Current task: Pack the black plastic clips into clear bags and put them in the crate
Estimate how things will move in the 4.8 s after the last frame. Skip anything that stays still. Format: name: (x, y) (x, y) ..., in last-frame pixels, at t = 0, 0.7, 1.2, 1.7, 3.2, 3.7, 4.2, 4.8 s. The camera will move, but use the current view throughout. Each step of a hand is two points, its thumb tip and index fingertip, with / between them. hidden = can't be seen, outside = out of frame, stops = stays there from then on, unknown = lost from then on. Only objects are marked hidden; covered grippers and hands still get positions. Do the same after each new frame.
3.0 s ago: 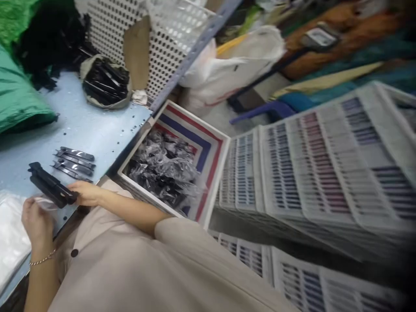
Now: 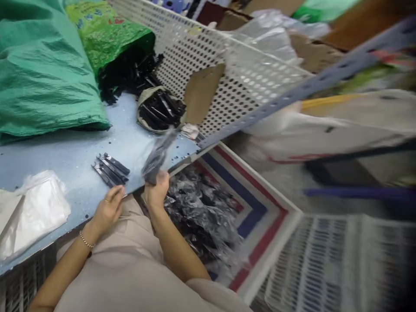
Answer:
black plastic clip set: (116, 166) (116, 166) (114, 158) (65, 184) (86, 191) (123, 169) hidden hidden
clear plastic bag: hidden hidden (44, 203) (45, 204) (80, 182) (118, 168) hidden hidden
black plastic clip set: (106, 173) (106, 173) (106, 173) (106, 173) (106, 173) (106, 173) (106, 173) (83, 181)
left hand: (120, 203)/(125, 189) (72, 201)/(66, 196) (50, 200)/(51, 202) (39, 208)/(40, 211) (77, 197)/(67, 182) (98, 210)/(100, 195) (57, 210)/(52, 206) (47, 212)/(46, 214)
right hand: (150, 172)/(155, 167) (191, 159)/(192, 159) (120, 165)/(117, 163) (72, 194)/(72, 194) (91, 201)/(91, 179) (130, 182)/(133, 178) (208, 165)/(209, 168) (86, 191)/(84, 193)

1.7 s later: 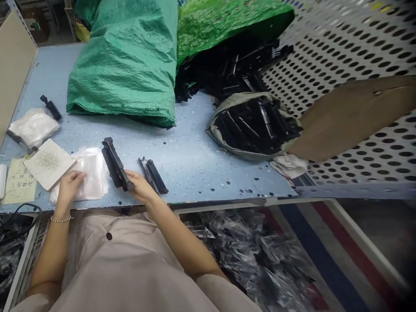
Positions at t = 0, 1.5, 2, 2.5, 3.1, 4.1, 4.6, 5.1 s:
black plastic clip set: (116, 164) (134, 178) (179, 173) hidden hidden hidden hidden hidden
clear plastic bag: (90, 173) (129, 167) (174, 169) hidden hidden hidden hidden hidden
black plastic clip set: (153, 175) (153, 175) (153, 175) (153, 175) (131, 168) (141, 181) (217, 191) hidden
clear plastic bag: hidden hidden hidden (89, 171) (89, 174) (135, 172) (225, 188) hidden
left hand: (85, 174)/(84, 177) (120, 179)/(121, 162) (137, 201)/(150, 188) (98, 182)/(94, 177) (91, 181)/(88, 182) (120, 184)/(124, 171) (148, 208)/(156, 194) (121, 182)/(127, 171)
right hand: (120, 175)/(117, 175) (136, 189)/(137, 168) (181, 189)/(185, 187) (320, 219)/(321, 224) (131, 177)/(126, 179) (143, 190)/(139, 187) (205, 197)/(209, 194) (309, 215)/(311, 220)

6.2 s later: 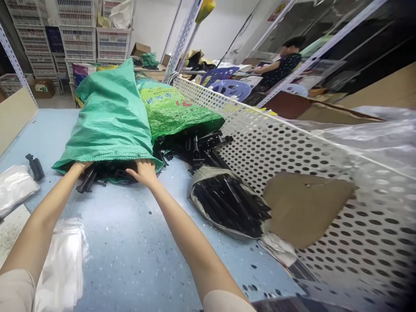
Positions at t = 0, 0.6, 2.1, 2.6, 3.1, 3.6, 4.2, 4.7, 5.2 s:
green woven sack: (112, 120) (109, 139) stops
black plastic clip set: hidden hidden hidden (136, 246) (104, 277) (91, 282) (105, 303) outside outside
black plastic clip set: hidden hidden (148, 214) (148, 214) (148, 214) (133, 217) (103, 287) (90, 287) (88, 279)
left hand: (97, 154)/(94, 150) (99, 193)/(97, 176) unknown
right hand: (127, 170)/(134, 160) (129, 191)/(133, 177) (123, 258)/(123, 258) (149, 249)/(133, 249) (120, 250)/(116, 263) (134, 225)/(125, 215) (99, 295)/(92, 298) (104, 251)/(108, 242) (96, 300)/(107, 296)

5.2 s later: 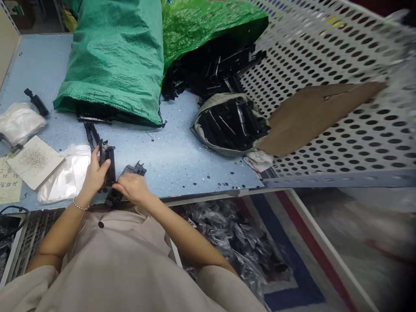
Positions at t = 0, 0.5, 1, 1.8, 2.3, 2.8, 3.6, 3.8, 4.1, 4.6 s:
black plastic clip set: (135, 173) (135, 173) (135, 173) (135, 173) (135, 173) (149, 175) (149, 164) stops
black plastic clip set: (107, 166) (124, 191) (124, 191) (124, 191) (124, 191) (138, 179) (135, 168) stops
black plastic clip set: (92, 135) (91, 138) (104, 167) (105, 171) (101, 168) (119, 176) (108, 182) stops
black plastic clip set: hidden hidden hidden hidden hidden hidden (93, 155) (100, 160) (96, 159) (112, 177)
left hand: (107, 160)/(100, 146) (93, 158)/(88, 150) (109, 160)/(113, 157) (109, 164)/(118, 163) (104, 156)/(110, 157) (114, 167)/(116, 161) (93, 149)/(92, 140) (100, 155)/(99, 146) (94, 151)/(99, 148) (109, 173)/(106, 174)
right hand: (114, 185)/(121, 188) (96, 144)/(95, 142) (115, 152)/(116, 162) (114, 165)/(121, 161) (108, 190)/(115, 195) (132, 169)/(130, 163) (98, 146)/(99, 144) (100, 140)/(106, 146) (102, 178)/(109, 178) (127, 123)/(122, 120)

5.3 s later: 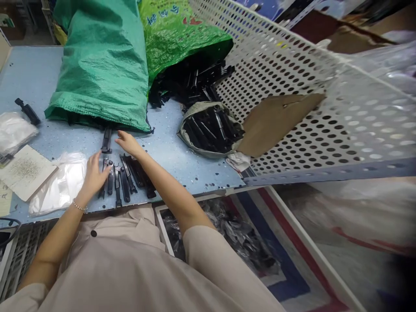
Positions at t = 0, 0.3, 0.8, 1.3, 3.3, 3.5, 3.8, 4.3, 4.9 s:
black plastic clip set: (145, 178) (148, 172) (158, 169) stops
black plastic clip set: (122, 185) (122, 185) (122, 185) (122, 185) (122, 185) (122, 185) (122, 185) (94, 175) (86, 202)
left hand: (110, 166)/(102, 150) (110, 188)/(110, 173) (110, 184)/(104, 166) (80, 185)/(77, 185) (94, 188)/(98, 179) (79, 187)/(75, 184) (74, 187)/(73, 188) (74, 186)/(70, 186) (69, 189)/(72, 172)
right hand: (114, 138)/(112, 131) (140, 170)/(137, 158) (126, 170)/(121, 163) (106, 187)/(103, 184) unknown

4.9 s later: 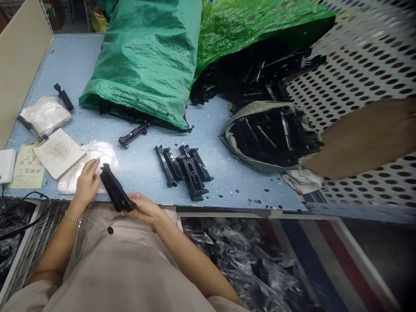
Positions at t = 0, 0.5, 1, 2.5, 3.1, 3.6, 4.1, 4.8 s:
black plastic clip set: (194, 172) (194, 172) (194, 172) (194, 172) (194, 172) (194, 172) (194, 172) (151, 167)
black plastic clip set: (169, 165) (169, 165) (169, 165) (124, 184) (152, 181) (174, 180) (362, 272) hidden
black plastic clip set: (117, 189) (158, 171) (332, 276) hidden hidden hidden hidden hidden
clear plastic bag: (101, 161) (149, 167) (330, 282) hidden hidden hidden hidden hidden
clear plastic bag: hidden hidden (100, 164) (107, 163) (134, 169) (165, 173) (392, 292) hidden
left hand: (95, 174)/(101, 159) (147, 204)/(165, 198) (107, 176)/(103, 172) (106, 179)/(113, 163) (133, 191)/(147, 182) (148, 211)/(167, 209) (111, 175)/(113, 168) (109, 170)/(107, 173)
right hand: (124, 204)/(121, 204) (155, 193)/(159, 176) (313, 229)/(318, 237) (126, 193)/(127, 194) (152, 194)/(144, 172) (177, 192)/(176, 185) (359, 238)/(370, 257) (157, 175)/(149, 169)

